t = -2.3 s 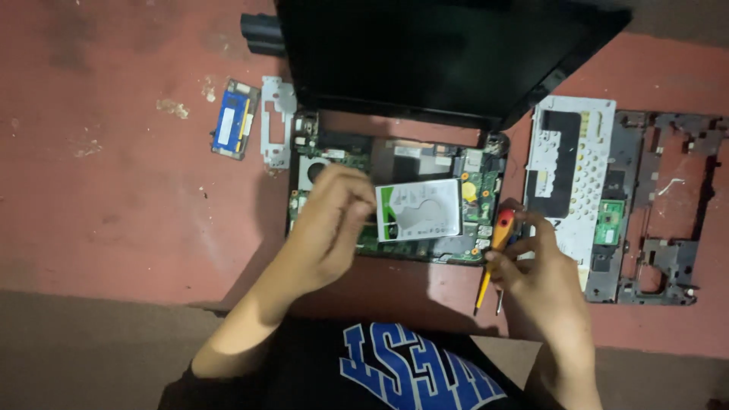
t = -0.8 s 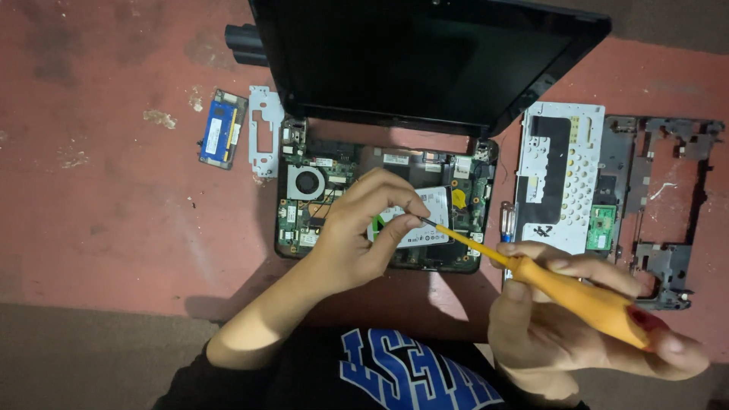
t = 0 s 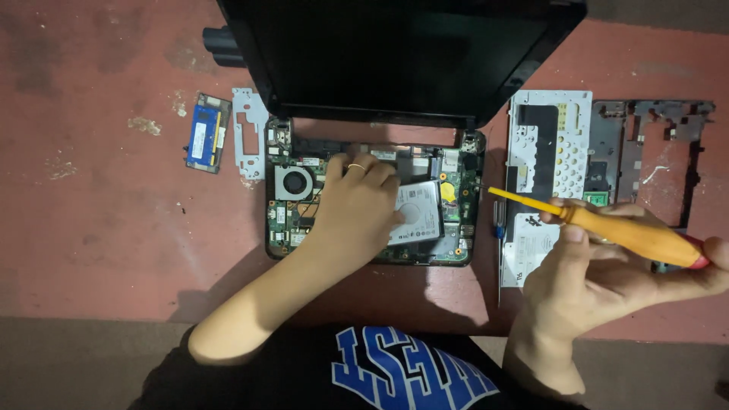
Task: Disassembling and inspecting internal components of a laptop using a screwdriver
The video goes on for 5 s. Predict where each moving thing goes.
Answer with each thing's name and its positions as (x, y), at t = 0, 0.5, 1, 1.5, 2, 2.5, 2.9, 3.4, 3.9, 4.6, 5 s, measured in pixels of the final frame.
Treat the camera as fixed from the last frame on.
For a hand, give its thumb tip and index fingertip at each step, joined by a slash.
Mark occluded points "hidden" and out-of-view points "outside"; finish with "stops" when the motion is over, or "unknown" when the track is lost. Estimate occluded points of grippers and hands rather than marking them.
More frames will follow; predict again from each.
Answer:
white and green labeled hard drive: (404, 214) (414, 210) (355, 192) (348, 192) (343, 187) (329, 177) (315, 172) (315, 174) (320, 174) (317, 174) (318, 181)
yellow screwdriver with red cap: (604, 225) outside (613, 233) (545, 207) (522, 214) (516, 164) (493, 159) (497, 148) (498, 152) (491, 154) (501, 158)
tiny metal screw: hidden hidden (431, 179) (384, 163) (374, 157) (373, 141) (359, 132) (363, 136) (367, 136) hidden hidden
left hand: (399, 218)/(386, 191) (392, 200)/(382, 198) (351, 192)/(364, 164) (344, 192)/(361, 156) (340, 187)/(355, 147) (327, 175)/(335, 136) (316, 169)/(316, 127) (316, 171)/(321, 131) (322, 170)/(326, 132) (318, 171)/(324, 126) (321, 180)/(330, 137)
right hand: (583, 227)/(670, 246) outside (592, 235)/outside (523, 206)/(681, 250) (503, 198)/(619, 272) (572, 172)/(598, 152) (556, 184)/(561, 151) (543, 173)/(584, 138) (533, 180)/(592, 144) (556, 139)/(536, 141) (532, 179)/(555, 155)

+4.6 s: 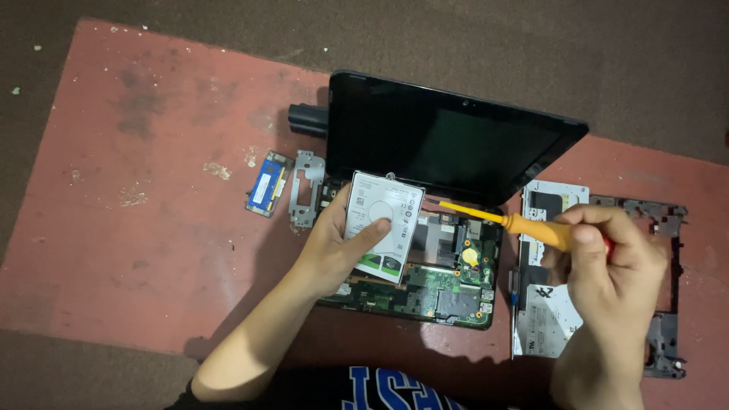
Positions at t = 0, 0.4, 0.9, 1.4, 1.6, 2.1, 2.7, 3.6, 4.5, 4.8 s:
white and green labeled hard drive: (382, 227) (385, 232) (377, 229) (380, 227) (375, 224) (379, 228) (379, 227) (389, 246) (393, 234) (397, 250)
yellow screwdriver with red cap: (527, 227) (536, 231) (522, 233) (529, 233) (522, 226) (532, 233) (523, 239) (542, 282) (553, 270) (597, 275)
left hand: (384, 224)/(385, 189) (389, 232)/(393, 198) (381, 227)/(380, 188) (382, 229)/(380, 191) (378, 222)/(378, 188) (381, 228)/(381, 191) (383, 228)/(381, 190) (395, 248)/(403, 213) (403, 238)/(394, 215) (399, 253)/(387, 228)
right hand: (583, 221)/(563, 221) (563, 250)/(581, 233) (577, 246)/(578, 235) (586, 246)/(605, 228) (558, 261)/(605, 220) (549, 266)/(613, 231) (559, 287)/(593, 236) (564, 302)/(585, 277) (571, 276)/(590, 264) (633, 278)/(637, 268)

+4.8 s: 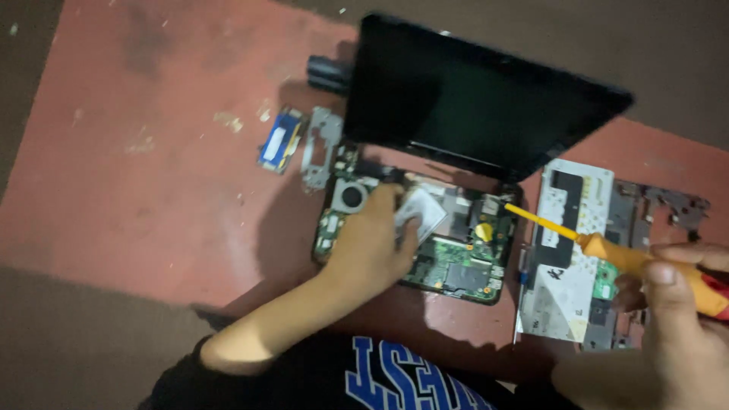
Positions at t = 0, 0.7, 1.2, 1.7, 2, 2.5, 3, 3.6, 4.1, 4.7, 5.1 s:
white and green labeled hard drive: (410, 221) (390, 223) (390, 223) (390, 223) (390, 223) (390, 223) (390, 223) (388, 217) (406, 222) (391, 169) (391, 170)
yellow screwdriver with red cap: (621, 256) (562, 234) (532, 227) (487, 257) (481, 274) (490, 281) (483, 274) (540, 255) (537, 219) (517, 231) (508, 242)
tiny metal screw: hidden (227, 201) (222, 202) (306, 221) (383, 238) (402, 246) (393, 240) (451, 207) (441, 207) (430, 207) (415, 216)
left hand: (415, 222)/(404, 196) (224, 218)/(210, 205) (222, 210)/(221, 207) (314, 220)/(316, 224) (379, 230)/(378, 227) (399, 242)/(396, 239) (397, 242)/(391, 233) (389, 247)/(356, 211) (407, 253)/(386, 200) (390, 197)/(386, 144) (396, 208)/(383, 145)
right hand: (662, 261)/(665, 251) (603, 233)/(599, 227) (563, 222)/(564, 217) (509, 264)/(518, 251) (511, 286)/(523, 278) (520, 295)/(530, 284) (508, 291)/(530, 278) (566, 274)/(587, 265) (567, 231)/(579, 216) (543, 244)/(559, 234) (532, 257)/(555, 245)

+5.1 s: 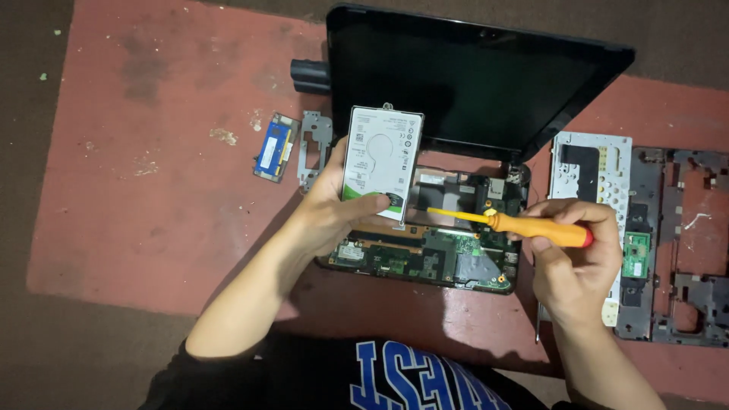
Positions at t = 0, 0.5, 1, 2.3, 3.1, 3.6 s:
yellow screwdriver with red cap: (510, 224) (505, 223) (497, 224) stops
right hand: (537, 238)/(561, 223) (531, 234)/(556, 222) (515, 246)/(539, 229) (541, 252)/(552, 199) (533, 223)/(527, 211) (543, 223)/(554, 205)

